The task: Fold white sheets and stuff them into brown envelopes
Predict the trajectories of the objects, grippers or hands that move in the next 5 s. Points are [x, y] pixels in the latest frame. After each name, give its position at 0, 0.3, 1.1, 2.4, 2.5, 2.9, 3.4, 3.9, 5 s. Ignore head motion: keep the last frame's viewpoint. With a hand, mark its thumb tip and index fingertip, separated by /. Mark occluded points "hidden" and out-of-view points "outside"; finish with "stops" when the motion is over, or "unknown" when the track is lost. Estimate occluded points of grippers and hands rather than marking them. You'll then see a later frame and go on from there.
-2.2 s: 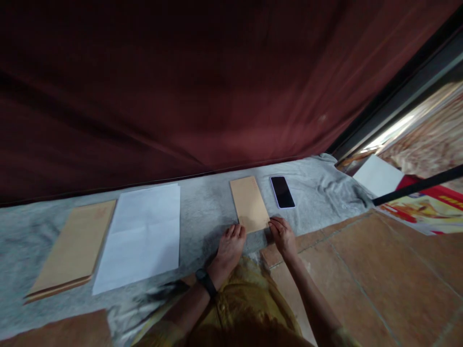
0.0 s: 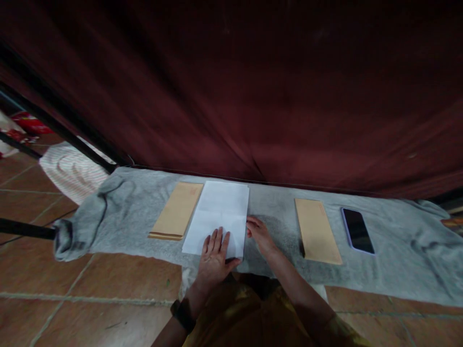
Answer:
white paper sheet: [220, 216] [220, 217] [262, 233] [264, 230] [264, 230] [263, 231] [264, 231] [265, 230] [291, 216]
left hand: [237, 259]/[229, 235] [237, 259]/[229, 235] [250, 251]/[252, 235] [267, 247]/[267, 230] [264, 246]/[262, 229] [247, 243]/[243, 227] [240, 242]/[238, 232] [238, 239]/[235, 228] [257, 215]/[254, 219]
right hand: [248, 224]/[242, 221] [244, 220]/[241, 221] [287, 232]/[284, 232] [274, 244]/[271, 231] [276, 245]/[272, 231] [280, 248]/[278, 234] [282, 278]/[283, 255] [295, 276]/[281, 258] [336, 190]/[331, 188]

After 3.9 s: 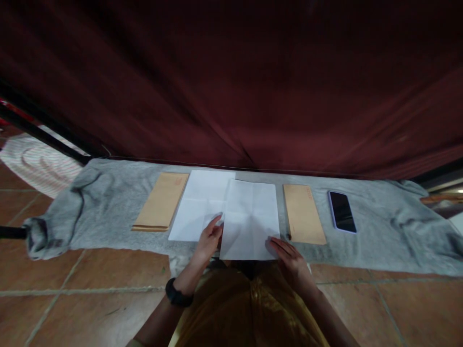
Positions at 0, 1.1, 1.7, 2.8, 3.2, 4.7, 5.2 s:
white paper sheet: [251, 217] [274, 202] [262, 214] [259, 224] [258, 218] [255, 211] [257, 212]
left hand: [224, 228]/[222, 217] [239, 203]/[237, 207] [230, 215]/[236, 210] [226, 231]/[239, 224] [231, 226]/[234, 224] [231, 218]/[230, 208] [232, 217]/[235, 211]
right hand: [280, 259]/[267, 243] [319, 174]/[314, 172] [291, 250]/[281, 241] [282, 257]/[277, 243] [285, 242]/[281, 233] [263, 238]/[262, 223] [254, 227]/[254, 214]

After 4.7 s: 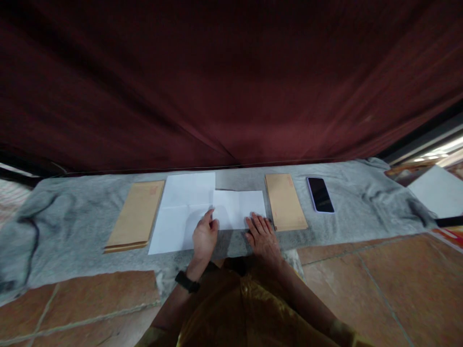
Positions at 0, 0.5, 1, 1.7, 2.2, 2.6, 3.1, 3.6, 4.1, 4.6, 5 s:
white paper sheet: [239, 209] [241, 210] [241, 208] [236, 207] [235, 183] [233, 217] [232, 223] [233, 221] [240, 210] [240, 208] [236, 209]
left hand: [215, 221]/[213, 210] [215, 219]/[218, 212] [240, 222]/[239, 209] [216, 218]/[214, 213] [188, 203]/[176, 205] [212, 198]/[206, 199] [214, 216]/[209, 201] unknown
right hand: [249, 235]/[247, 220] [239, 226]/[238, 213] [244, 224]/[242, 210] [259, 219]/[268, 200] [280, 211]/[277, 209] [265, 206]/[267, 195] [265, 228]/[258, 217] [266, 235]/[251, 225] [266, 228]/[262, 223] [263, 221]/[269, 206] [260, 220]/[268, 204]

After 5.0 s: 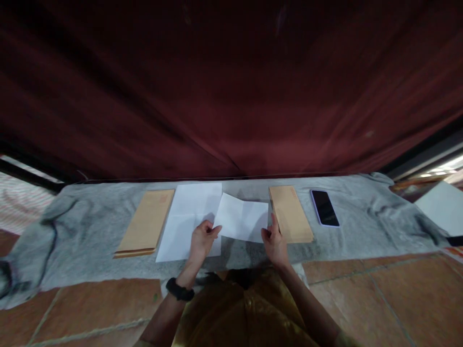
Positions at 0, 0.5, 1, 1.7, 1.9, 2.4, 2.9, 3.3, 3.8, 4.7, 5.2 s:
white paper sheet: [242, 219] [234, 220] stops
left hand: [220, 226]/[213, 233] [213, 233]/[208, 225] [211, 237]/[208, 225] [234, 232]/[235, 218] [234, 235]/[235, 218] [227, 231]/[224, 216] [231, 224]/[229, 210] [231, 221]/[229, 208] [230, 224]/[229, 210] [230, 225]/[229, 211] [224, 227]/[221, 214]
right hand: [265, 231]/[273, 215] [261, 226]/[261, 212] [239, 229]/[237, 217] [242, 230]/[238, 217] [236, 223]/[233, 213] [235, 223]/[233, 211] [243, 226]/[241, 212] [243, 225]/[241, 212] [244, 225]/[242, 212] [238, 228]/[236, 216] [247, 229]/[245, 215]

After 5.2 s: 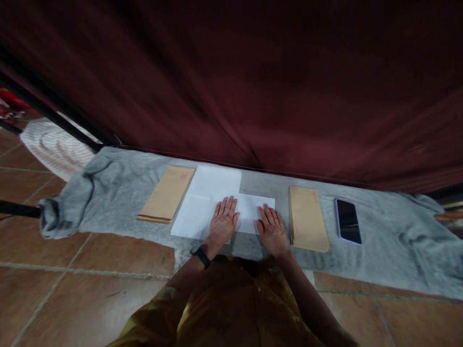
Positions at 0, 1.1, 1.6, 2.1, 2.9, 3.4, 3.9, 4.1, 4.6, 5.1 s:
left hand: [237, 215]/[236, 202] [255, 239]/[256, 222] [252, 238]/[254, 222] [253, 238]/[254, 220] [252, 240]/[250, 219] [237, 226]/[237, 210] [243, 218]/[247, 206] [236, 221]/[239, 208] [236, 243]/[242, 227] [237, 217]/[237, 203]
right hand: [259, 223]/[260, 209] [261, 224]/[261, 210] [250, 229]/[249, 213] [254, 229]/[253, 214] [256, 229]/[257, 214] [260, 228]/[262, 214] [251, 223]/[251, 210] [252, 223]/[252, 210] [252, 223]/[252, 210] [259, 224]/[262, 211]

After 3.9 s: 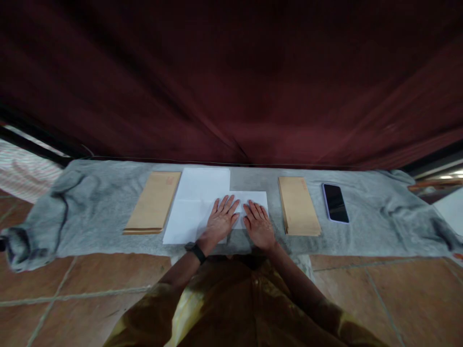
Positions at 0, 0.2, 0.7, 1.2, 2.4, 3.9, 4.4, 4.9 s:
white paper sheet: [242, 209] [242, 210] [241, 209] [240, 209] [236, 216] [246, 207] [245, 210] [247, 204]
left hand: [236, 215]/[238, 203] [230, 220]/[232, 206] [232, 242]/[236, 225] [230, 215]/[229, 202] [222, 207]/[217, 202] [231, 215]/[228, 208] stops
right hand: [245, 219]/[243, 207] [246, 219]/[244, 206] [245, 219]/[244, 206] [253, 219]/[254, 206] [264, 209]/[263, 207] [266, 219]/[264, 212] [266, 221]/[261, 214] [267, 217]/[260, 210]

